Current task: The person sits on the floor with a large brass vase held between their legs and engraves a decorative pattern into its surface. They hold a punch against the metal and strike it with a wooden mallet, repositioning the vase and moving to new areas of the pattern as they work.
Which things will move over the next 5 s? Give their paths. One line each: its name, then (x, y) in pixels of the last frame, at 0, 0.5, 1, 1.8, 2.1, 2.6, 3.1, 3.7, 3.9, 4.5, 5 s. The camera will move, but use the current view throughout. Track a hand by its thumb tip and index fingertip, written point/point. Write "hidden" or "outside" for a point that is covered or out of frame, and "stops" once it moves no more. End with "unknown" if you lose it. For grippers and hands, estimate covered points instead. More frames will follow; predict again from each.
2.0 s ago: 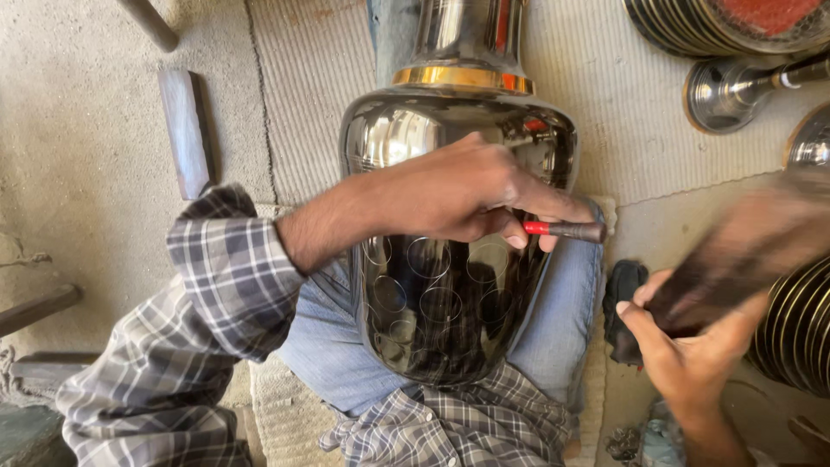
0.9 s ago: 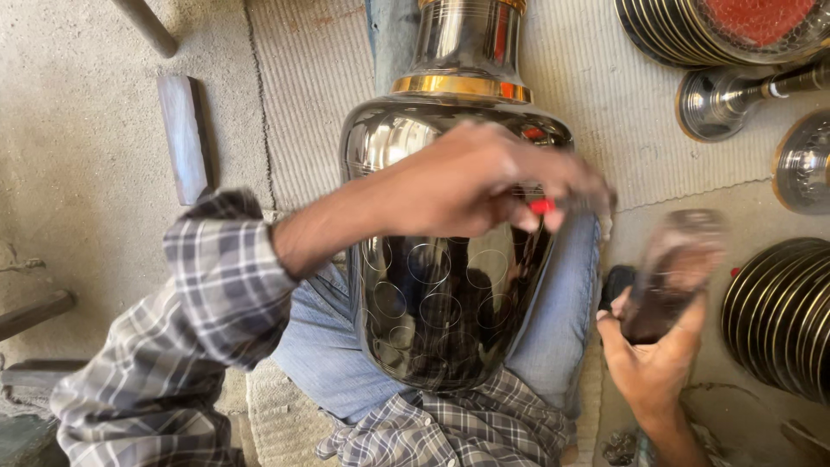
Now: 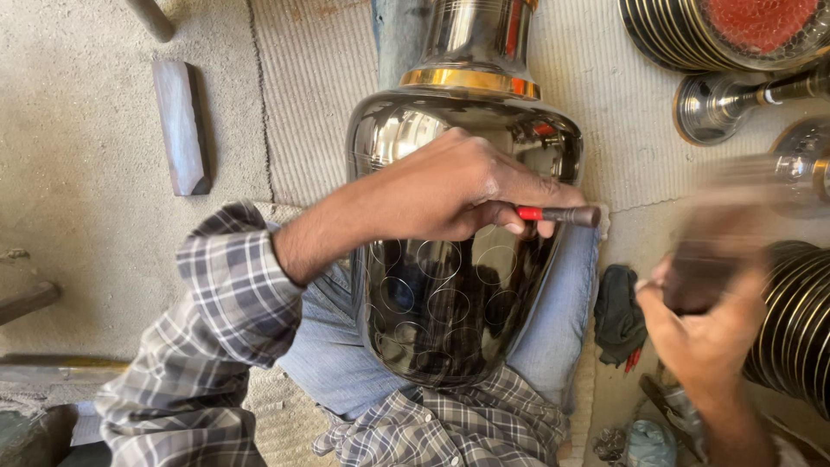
large dark polished brass vase: (460, 204) (460, 204) (460, 204) (451, 204) (445, 208) stops
metal punch with red band: (550, 214) (485, 165) (433, 192) (411, 206) (466, 241) (478, 256) (415, 228) (424, 224) (462, 236) (481, 264) (442, 236)
dark wooden mallet: (717, 240) (662, 113) (533, 134) (636, 164) (649, 280) (742, 367) (564, 178) (567, 174) (643, 201) (698, 266) (545, 198)
left hand: (523, 217)/(577, 201) (481, 179)/(489, 134) (452, 189)/(423, 158) (433, 226)/(407, 167) (458, 256)/(471, 210) (465, 274)/(497, 237) (430, 244)/(410, 202) (439, 243)/(416, 196) (459, 250)/(469, 215) (462, 260)/(503, 246) (443, 246)/(445, 207)
right hand: (646, 277)/(738, 233) (690, 201)/(686, 102) (704, 133)/(569, 83) (628, 297)/(648, 225) (590, 338)/(617, 312) (685, 327)/(709, 325) (658, 248)/(599, 179) (693, 230)/(616, 161) (691, 285)/(665, 208) (637, 303)/(684, 267) (617, 257)/(591, 180)

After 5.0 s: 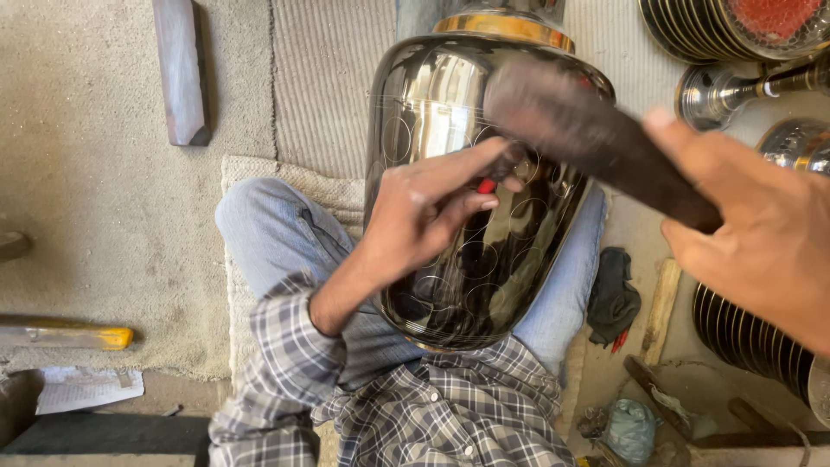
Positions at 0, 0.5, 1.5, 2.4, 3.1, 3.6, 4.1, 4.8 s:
metal punch with red band: (497, 174) (430, 178) (469, 169) (542, 241) (557, 207) (548, 222) (499, 159) (438, 165)
dark wooden mallet: (600, 143) (524, 60) (568, 94) (700, 284) (660, 275) (652, 264) (713, 104) (547, 104)
left hand: (491, 189)/(509, 138) (456, 190)/(420, 145) (487, 190)/(462, 135) (510, 235)/(581, 227) (521, 214)/(594, 204) (517, 222)/(589, 218) (491, 177)/(504, 126) (461, 174)/(422, 130)
right hand: (663, 209)/(663, 116) (659, 105)/(554, 39) (682, 159)/(587, 92) (645, 286)/(737, 263) (629, 297)/(698, 281) (654, 284)/(707, 261) (682, 214)/(698, 124) (682, 92)/(552, 49)

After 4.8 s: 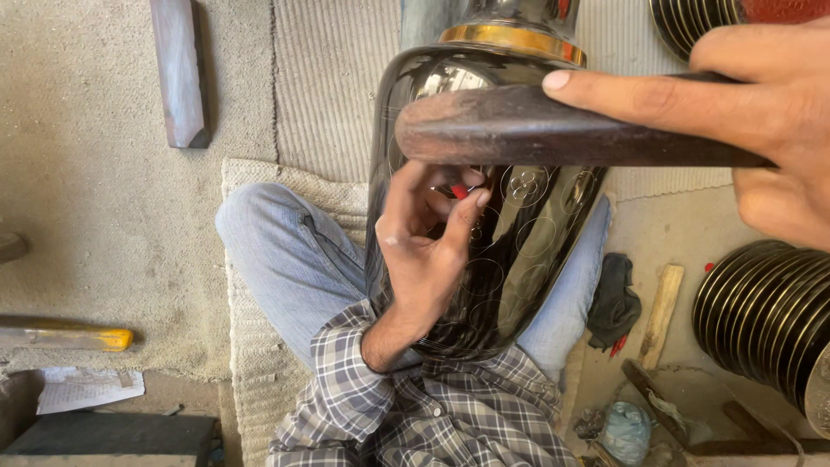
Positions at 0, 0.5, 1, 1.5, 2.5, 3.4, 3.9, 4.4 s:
metal punch with red band: (454, 187) (447, 200) (517, 182) (566, 226) (478, 195) (559, 234) (568, 269) (574, 263)
dark wooden mallet: (571, 127) (543, 143) (674, 130) (665, 235) (780, 127) (665, 255) (754, 332) (743, 373)
left hand: (478, 195)/(439, 151) (470, 196)/(425, 178) (523, 208)/(525, 156) (550, 228)/(605, 206) (501, 210)/(477, 162) (542, 240)/(590, 216) (535, 271)/(606, 266) (536, 256)/(608, 266)
right hand: (715, 121)/(578, 72) (674, 136)/(577, 81) (765, 208)/(728, 110) (685, 281)/(756, 228) (707, 209)/(709, 138) (691, 301)/(741, 246) (650, 324)/(681, 310) (666, 344)/(796, 367)

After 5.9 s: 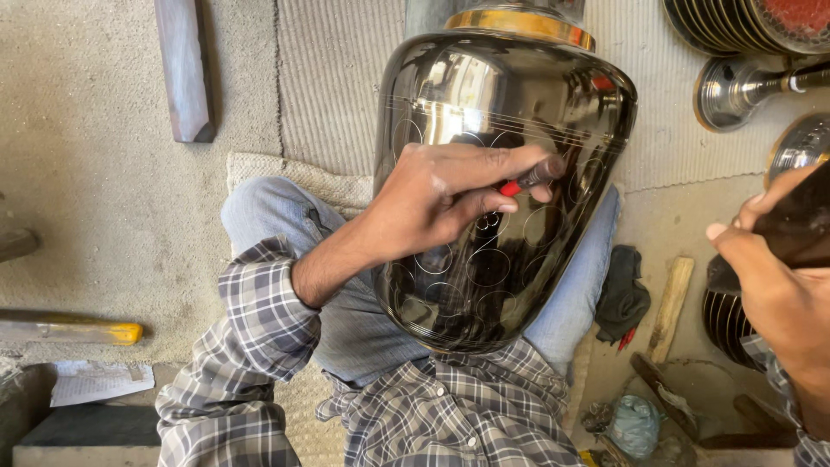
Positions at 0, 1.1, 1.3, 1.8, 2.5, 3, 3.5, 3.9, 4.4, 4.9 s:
metal punch with red band: (525, 180) (423, 184) (427, 190) (390, 205) (537, 152) (534, 145) (586, 149) (617, 176) (618, 224) (521, 195)
dark wooden mallet: (785, 233) (514, 107) (521, 120) (648, 166) (748, 227) (811, 84) (721, 123) (764, 181) (792, 283) (686, 238)
left hand: (512, 201)/(542, 152) (454, 193)/(411, 157) (454, 193)/(409, 167) (425, 213)/(382, 182) (558, 178)/(534, 112) (551, 165)/(530, 114) (573, 170)/(605, 109) (590, 192)/(660, 153) (586, 229)/(669, 212) (519, 227)/(535, 160)
right hand: (716, 235)/(740, 238) (642, 112)/(529, 78) (640, 87)/(499, 76) (640, 229)/(682, 166) (643, 291)/(694, 270) (772, 167)/outside (776, 204)/(811, 77) (709, 267)/(777, 189) (674, 285)/(794, 266) (657, 278)/(735, 244)

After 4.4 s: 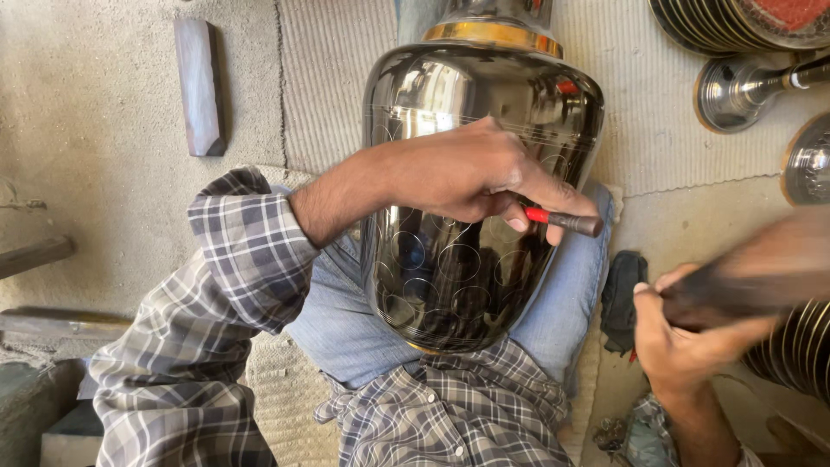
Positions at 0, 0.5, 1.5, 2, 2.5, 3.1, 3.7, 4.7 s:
large dark polished brass vase: (473, 165) (473, 165) (473, 165) (473, 165) (473, 165) (465, 180) (465, 193) (465, 193)
metal punch with red band: (555, 218) (463, 192) (437, 205) (398, 213) (389, 222) (491, 243) (509, 256) (488, 241)
dark wooden mallet: (750, 279) (643, 235) (568, 166) (495, 158) (433, 159) (605, 252) (624, 256) (606, 223)
left hand: (529, 224)/(598, 205) (466, 223)/(470, 158) (447, 217)/(437, 170) (424, 222)/(382, 182) (421, 227)/(375, 208) (488, 254)/(504, 222) (490, 256)/(524, 241) (485, 249)/(497, 226)
right hand: (641, 284)/(746, 261) (621, 277)/(683, 239) (655, 226)/(606, 134) (621, 137)/(483, 106) (610, 156)/(452, 143) (594, 300)/(637, 245) (643, 295)/(663, 258) (665, 282)/(653, 220)

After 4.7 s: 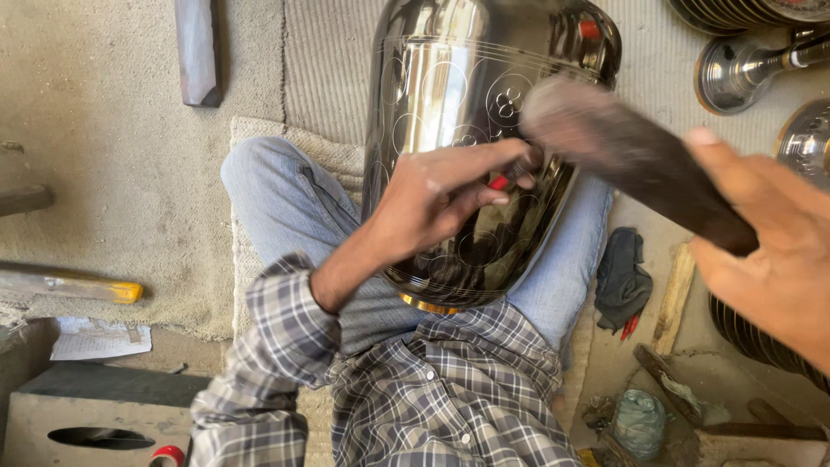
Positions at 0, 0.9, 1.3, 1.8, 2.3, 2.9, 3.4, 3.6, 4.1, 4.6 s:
metal punch with red band: (508, 175) (525, 196) (474, 167) (425, 179) (448, 164) (483, 169) (522, 185) (535, 204) (539, 244) (558, 219)
dark wooden mallet: (638, 162) (664, 204) (612, 141) (521, 117) (730, 53) (579, 137) (659, 179) (693, 227) (672, 311) (715, 326)
left hand: (502, 188)/(522, 153) (506, 201)/(548, 177) (476, 186)/(477, 138) (452, 188)/(418, 154) (469, 180)/(444, 138) (493, 183)/(487, 131) (510, 201)/(538, 163) (512, 207)/(563, 184) (513, 244)/(571, 240) (525, 223)/(591, 219)
right hand: (698, 231)/(698, 150) (651, 246)/(686, 198) (666, 205)/(666, 113) (656, 117)/(536, 76) (697, 134)/(611, 57) (683, 179)/(628, 91) (659, 251)/(687, 166) (627, 277)/(686, 218) (606, 297)/(685, 294) (640, 302)/(771, 318)

